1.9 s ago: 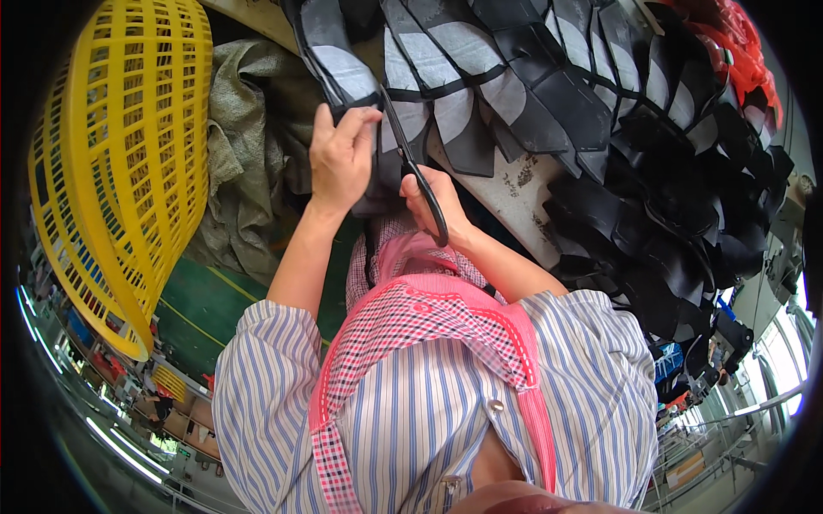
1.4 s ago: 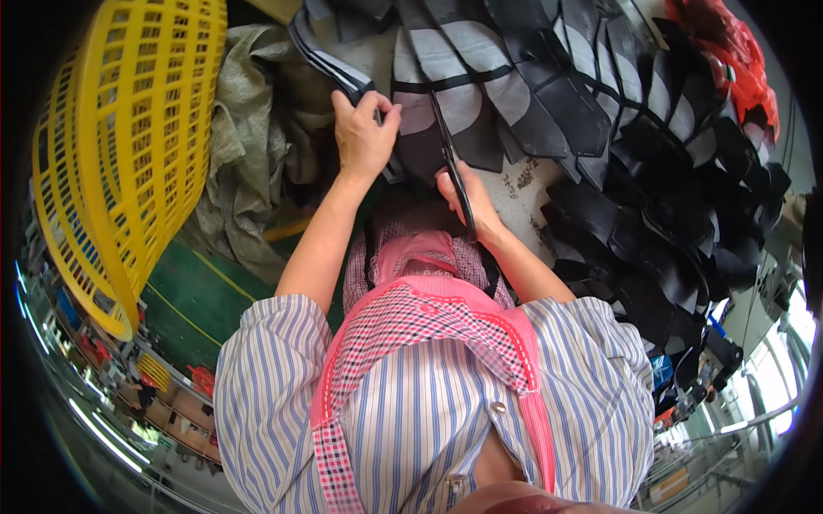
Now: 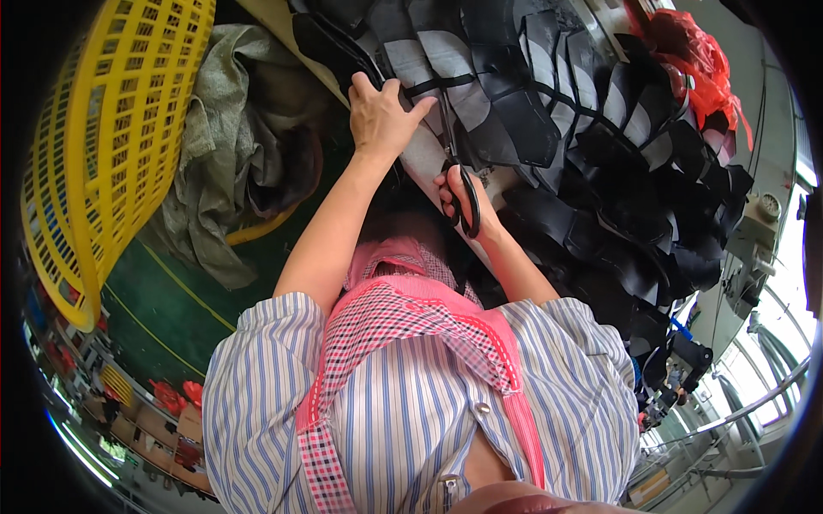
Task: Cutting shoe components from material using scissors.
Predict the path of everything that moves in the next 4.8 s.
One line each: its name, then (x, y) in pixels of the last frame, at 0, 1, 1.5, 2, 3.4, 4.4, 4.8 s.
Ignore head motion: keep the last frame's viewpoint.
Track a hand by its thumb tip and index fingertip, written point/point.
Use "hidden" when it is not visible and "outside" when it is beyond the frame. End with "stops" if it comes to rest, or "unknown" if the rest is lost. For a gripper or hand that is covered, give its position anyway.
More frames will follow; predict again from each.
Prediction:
black scissors: (454, 157) (453, 172) (512, 161) (452, 155) (468, 211) (406, 191) (446, 215)
stack of grey and black shoe pieces: (373, 75) outside outside outside outside hidden hidden
stack of grey and black shoe pieces: hidden hidden (459, 39) (432, 58) (533, 65) (383, 133) (352, 122)
chain of linked grey and black shoe pieces: (495, 87) (495, 87) (495, 87) (495, 87) (574, 105) (488, 130) (507, 132)
left hand: (434, 103)/(398, 88) (357, 52)/outside outside (438, 95)/(413, 65) (502, 106)/(490, 100) (380, 137)/(367, 114) (394, 143)/(371, 123)
right hand: (454, 161)/(440, 184) (448, 185)/(447, 193) (539, 210)/(484, 199) (440, 178)/(441, 182) (448, 243)/(449, 236) (396, 210)/(408, 220) (439, 229)/(438, 234)

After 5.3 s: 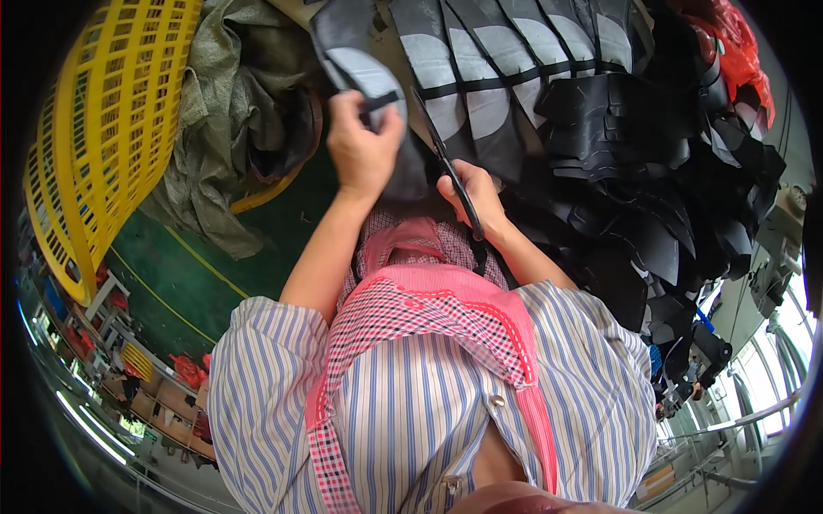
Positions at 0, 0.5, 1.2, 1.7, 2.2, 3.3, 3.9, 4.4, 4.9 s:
black scissors: (442, 154) (475, 153) (417, 152) (455, 179) (457, 154) (390, 119) (453, 99) (474, 129) (418, 145)
stack of grey and black shoe pieces: (374, 98) (391, 79) (364, 88) (336, 91) (381, 95) (333, 79) outside outside hidden
stack of grey and black shoe pieces: hidden hidden hidden hidden hidden hidden (399, 69) (405, 71) (328, 105)
chain of linked grey and black shoe pieces: (521, 77) (529, 75) (503, 73) (518, 69) (515, 71) (488, 58) (528, 88) (530, 86) (461, 96)
left hand: (385, 107)/(357, 97) (445, 104)/(419, 95) (381, 100)/(357, 69) (392, 106)/(373, 96) (416, 115)/(391, 112) (362, 84)/(338, 80) unknown
right hand: (436, 181)/(454, 191) (471, 170)/(469, 185) (405, 168)/(421, 188) (447, 187)/(454, 195) (453, 182)/(456, 187) (385, 153)/(408, 155) (438, 118)/(435, 128) (472, 153)/(461, 160) (417, 172)/(423, 183)

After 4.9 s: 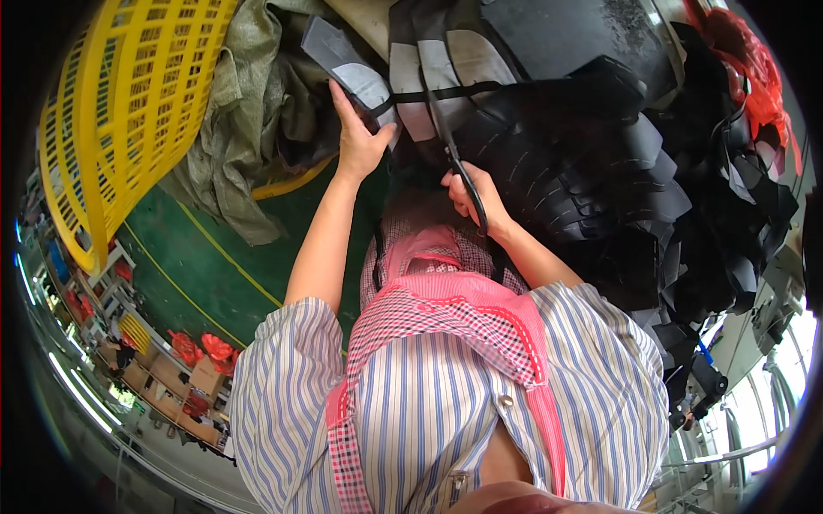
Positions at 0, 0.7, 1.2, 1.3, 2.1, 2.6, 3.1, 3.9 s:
black scissors: (451, 152) (391, 151) (429, 156) (420, 154) (441, 160) (471, 116) (558, 134) hidden
stack of grey and black shoe pieces: (369, 100) (339, 93) (379, 89) (373, 90) (397, 89) (383, 48) outside hidden
chain of linked grey and black shoe pieces: (502, 109) (456, 113) (494, 123) (492, 124) (539, 108) (539, 108) (539, 108) (691, 187)
left hand: (394, 117)/(337, 76) (361, 119)/(359, 95) (400, 111)/(381, 101) (392, 110)/(376, 100) (420, 121)/(408, 117) (386, 76)/(369, 65) unknown
right hand: (448, 177)/(451, 189) (371, 177)/(399, 182) (417, 180)/(426, 191) (411, 174)/(419, 187) (437, 174)/(428, 188) (457, 138)/(474, 149) (536, 155)/(534, 154) (753, 260)/(746, 259)

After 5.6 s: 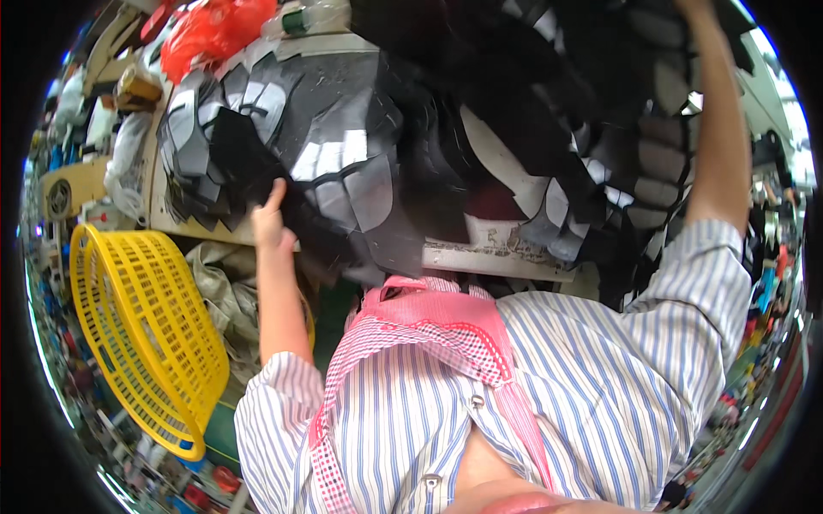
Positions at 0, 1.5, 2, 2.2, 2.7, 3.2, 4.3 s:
black scissors: hidden (335, 243) (339, 200) (341, 205) (373, 254) (343, 255) (357, 250)
chain of linked grey and black shoe pieces: (437, 167) (364, 178) (352, 156) (352, 156) (352, 156) (335, 177) (369, 176)
grey and black shoe piece: hidden (294, 212) (288, 227) (286, 240) (210, 168) (194, 196) (194, 196)
stack of grey and black shoe pieces: hidden (279, 197) (279, 197) (279, 197) (279, 197) (257, 222) (282, 217)
left hand: (282, 180)/(283, 177) (313, 224)/(307, 216) (289, 250)/(237, 222) (298, 259)/(296, 214) (230, 164)/(204, 158) (311, 238)/(297, 222) (329, 233)/(311, 212)
right hand: outside (329, 254)/(341, 270) (322, 240)/(328, 219) (330, 232)/(328, 209) (372, 267)/(377, 280) (335, 277)/(357, 279) (358, 263)/(371, 285)

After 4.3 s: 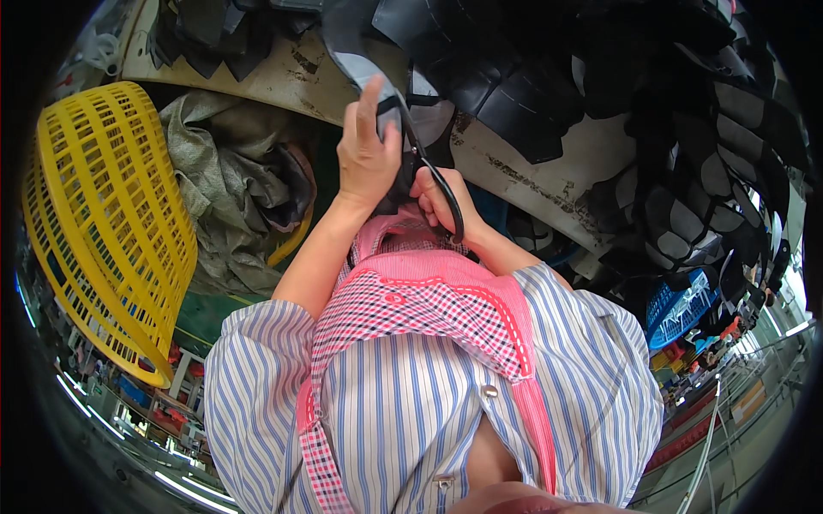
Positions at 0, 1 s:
black scissors: (418, 152) (470, 128)
left hand: (394, 123)/(383, 88) (393, 131)/(372, 134)
right hand: (420, 171)/(421, 199) (466, 164)/(497, 152)

